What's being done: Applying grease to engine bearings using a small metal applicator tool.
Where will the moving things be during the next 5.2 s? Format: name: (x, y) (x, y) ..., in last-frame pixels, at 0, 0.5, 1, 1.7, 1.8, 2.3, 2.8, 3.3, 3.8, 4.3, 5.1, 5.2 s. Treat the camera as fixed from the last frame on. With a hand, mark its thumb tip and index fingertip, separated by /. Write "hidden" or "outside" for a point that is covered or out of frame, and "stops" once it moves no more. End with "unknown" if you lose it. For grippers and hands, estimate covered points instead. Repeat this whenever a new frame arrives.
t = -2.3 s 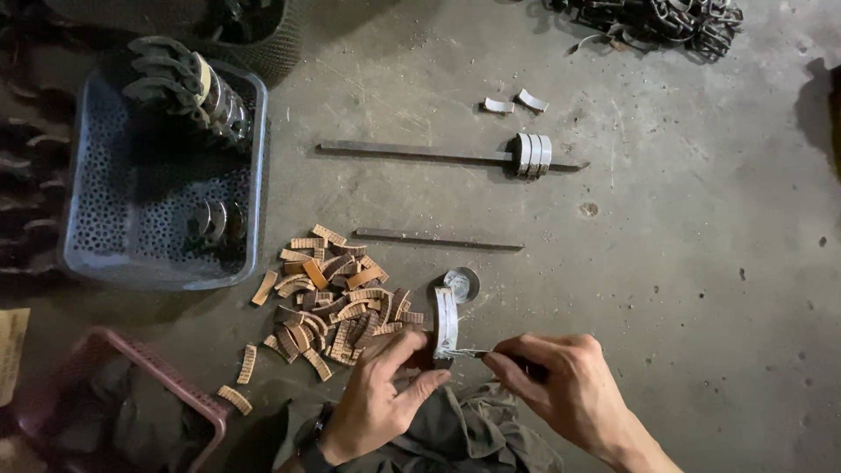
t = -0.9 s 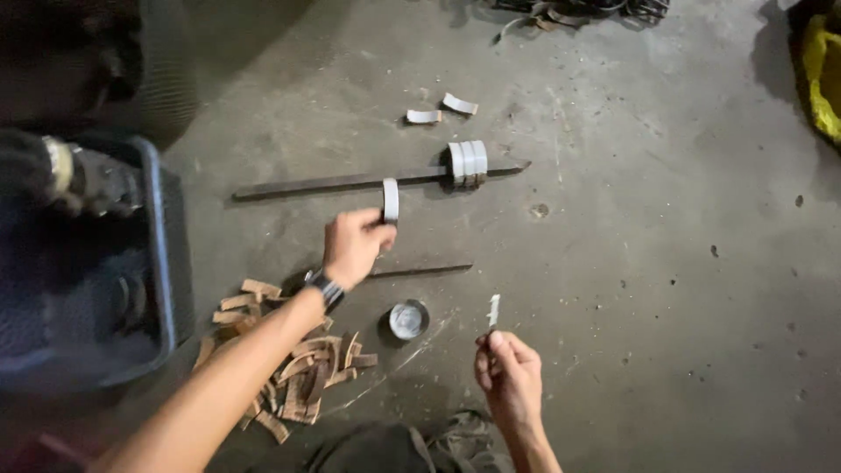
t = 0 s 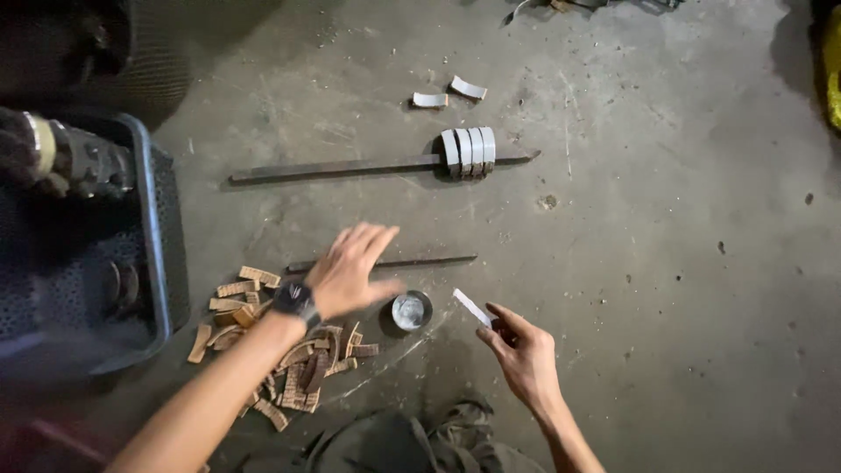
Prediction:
small metal applicator blade: (481, 315) (429, 310) (435, 322) (440, 328) (441, 329) (433, 326) stops
left hand: (402, 289)/(393, 229) (415, 326)/(395, 277) (410, 333)/(387, 282) (243, 374)/(236, 364) (260, 379)/(252, 370) (277, 356)/(269, 339) (340, 380)/(331, 361) (312, 379)/(294, 361) (284, 319)/(267, 296) (330, 369)/(331, 361) (300, 319)/(292, 313) (308, 335)/(301, 325)
right hand: (484, 330)/(491, 308) (437, 316)/(439, 318) (449, 330)/(443, 336) (446, 341)/(457, 330) (445, 342)/(457, 330) (438, 340)/(447, 328) stops

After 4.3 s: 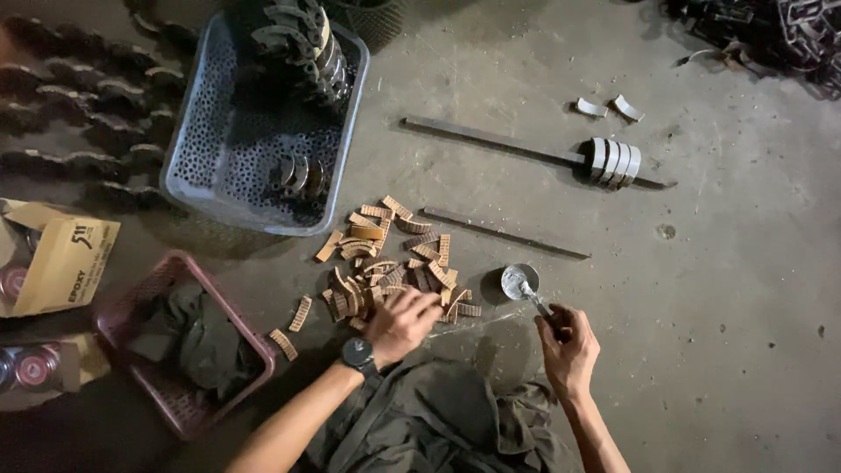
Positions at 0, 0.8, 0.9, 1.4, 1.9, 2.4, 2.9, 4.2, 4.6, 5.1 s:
small metal applicator blade: (540, 305) (540, 307) (540, 306) (564, 300) (532, 330) (542, 328) (571, 293) (523, 319) (532, 315) (579, 291)
curved brown ribbed lining: hidden hidden hidden (436, 286) (535, 300) (531, 294) (535, 298) (512, 291) (523, 296) (515, 278)
left hand: (429, 314)/(433, 308) (409, 264)/(404, 258) (416, 280)/(411, 270) (415, 279)/(419, 258) (506, 331)/(486, 320) (503, 325)/(487, 310) (505, 327)/(488, 315) (489, 320)/(473, 309) (498, 326)/(481, 315) (484, 305)/(476, 286)
right hand: (540, 317)/(553, 307) (540, 318)/(553, 308) (539, 317)/(553, 307) (567, 320)/(557, 314) (548, 341)/(532, 356) (556, 343)/(555, 339) (584, 314)/(576, 312) (538, 323)/(527, 332) (542, 330)/(542, 325) (590, 310)/(582, 306)

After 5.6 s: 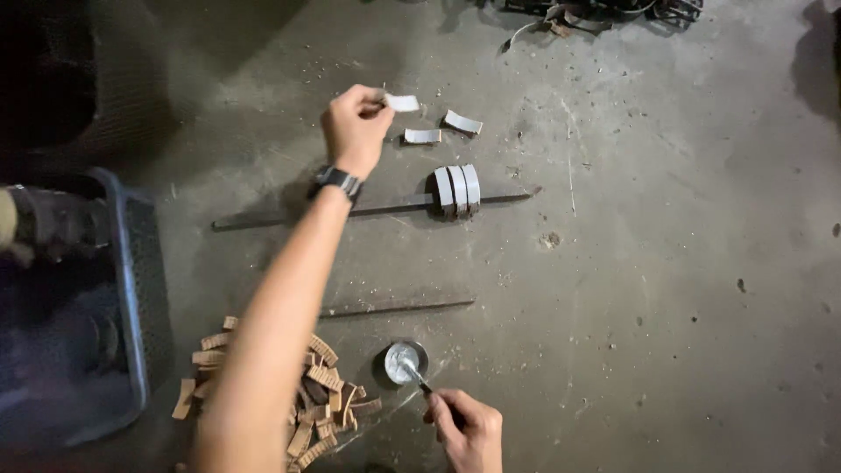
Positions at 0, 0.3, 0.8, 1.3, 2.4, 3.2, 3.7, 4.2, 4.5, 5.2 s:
small metal applicator blade: (422, 382) (425, 379) (411, 388) (403, 412) (397, 426) (397, 424) (396, 426) (397, 423) (394, 426) (387, 440)
curved brown ribbed lining: (401, 102) (414, 113) (384, 116) stops
curved brown ribbed lining: hidden hidden hidden hidden hidden hidden hidden hidden (226, 390) (318, 404)
left hand: (390, 108)/(384, 100) (387, 118)/(387, 110) (238, 319)/(246, 308) (161, 440)/(161, 426) outside/(194, 466) (259, 420)/(243, 388) (215, 407)/(220, 394) (243, 379)/(230, 343) (230, 401)/(224, 379) (315, 441)/(284, 431)
right hand: (436, 399)/(431, 400) (436, 392)/(432, 394) (410, 398)/(414, 381) (407, 426)/(414, 405) (402, 441)/(407, 422) (401, 440)/(406, 422) (399, 439)/(406, 418) (401, 438)/(408, 418) (400, 442)/(405, 422) (404, 463)/(390, 465)

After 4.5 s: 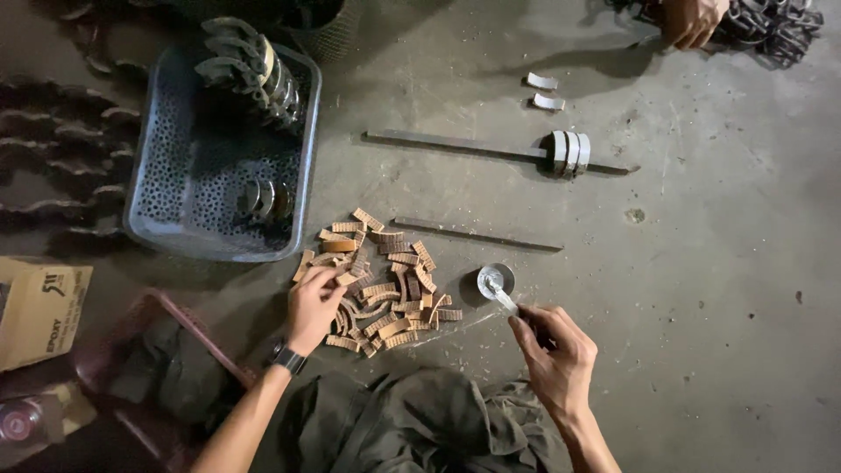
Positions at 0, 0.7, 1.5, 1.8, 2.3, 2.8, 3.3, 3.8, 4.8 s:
small metal applicator blade: (513, 307) (519, 303) (506, 308) (523, 295) (485, 289) (529, 260) (506, 305) (505, 301) (500, 306)
curved brown ribbed lining: (342, 280) (470, 271) (493, 285) (496, 291) (488, 339) (502, 299) (474, 284) (491, 289) (592, 117)
left hand: (344, 289)/(342, 271) (452, 299)/(434, 283) (474, 318)/(453, 313) (475, 326)/(456, 314) (473, 312)/(494, 296) (473, 326)/(464, 304) (458, 318)/(443, 306) (471, 320)/(452, 308) (566, 126)/(564, 114)
right hand: (516, 319)/(522, 306) (532, 319)/(515, 324) (516, 321)/(518, 318) (533, 306)/(530, 302) (495, 315)/(489, 301) (537, 286)/(528, 278) (518, 313)/(509, 317) (516, 313)/(512, 308) (510, 319)/(507, 320)

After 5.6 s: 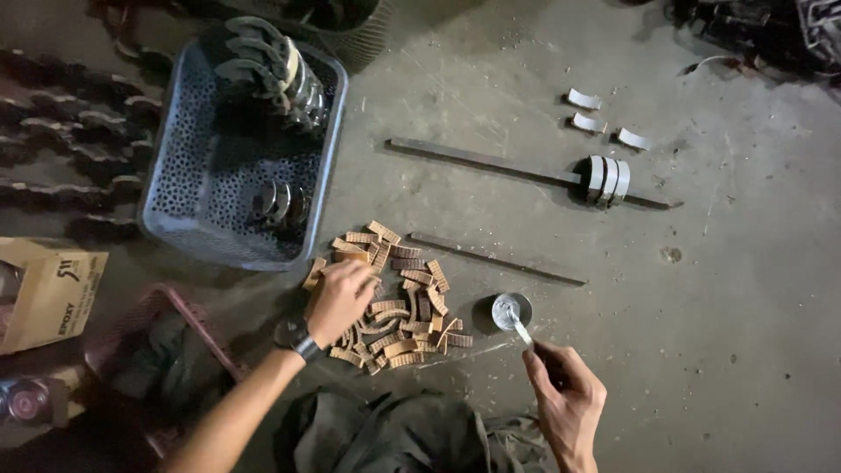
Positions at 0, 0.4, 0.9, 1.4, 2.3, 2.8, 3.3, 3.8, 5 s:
small metal applicator blade: (527, 339) (526, 347) (525, 352) (522, 354) (522, 351) (534, 339) (529, 337) (541, 344) (553, 353)
curved brown ribbed lining: hidden hidden hidden hidden hidden hidden (413, 277) (411, 286) (499, 327)
left hand: (375, 285)/(375, 276) (388, 313)/(385, 308) (393, 313)/(389, 307) (414, 345)/(408, 327) (431, 316)/(422, 286) (400, 278)/(397, 271) (413, 275)/(407, 272) (407, 309)/(404, 292) (482, 356)/(462, 343)
right hand: (531, 354)/(537, 347) (531, 362)/(537, 353) (528, 366)/(536, 354) (523, 367)/(531, 354) (524, 365)/(531, 352) (535, 354)/(543, 341) (530, 352)/(537, 340) (543, 355)/(554, 344) (565, 377)/(556, 369)

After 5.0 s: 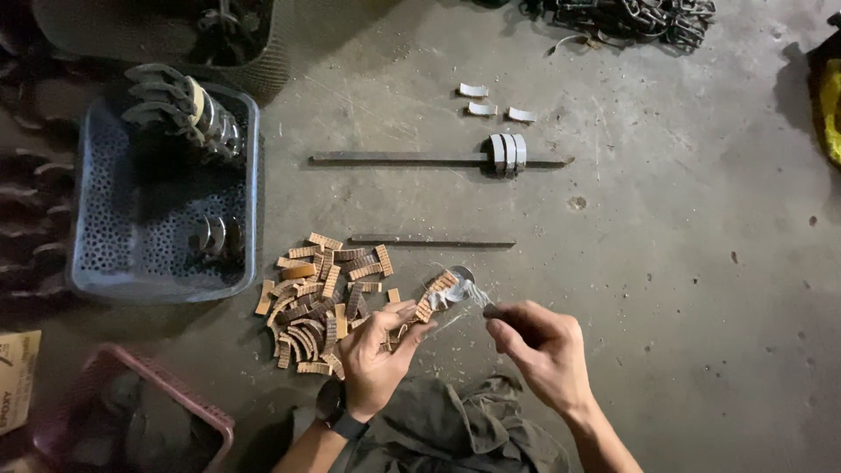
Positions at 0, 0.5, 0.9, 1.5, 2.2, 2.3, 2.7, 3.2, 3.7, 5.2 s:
small metal applicator blade: (484, 305) (536, 232) (679, 278) (473, 336) (519, 299) (510, 302) (466, 326) (472, 316) (516, 281) (459, 324)
curved brown ribbed lining: (435, 296) (455, 314) (443, 304) (445, 307) (445, 309) (444, 307) (445, 311) (447, 316) (444, 335) (439, 308)
left hand: (427, 325)/(406, 318) (442, 337)/(426, 325) (428, 328)/(421, 312) (440, 337)/(416, 330) (429, 334)/(420, 320) (430, 332)/(419, 316) (435, 339)/(418, 334) (444, 348)/(423, 346) (425, 328)/(431, 306) (432, 338)/(415, 332)
right hand: (496, 321)/(490, 319) (523, 268)/(514, 268) (655, 281)/(701, 283) (487, 348)/(482, 350) (528, 313)/(516, 313) (522, 316)/(510, 315) (481, 333)/(473, 347) (485, 330)/(480, 324) (519, 310)/(510, 301) (473, 336)/(473, 342)

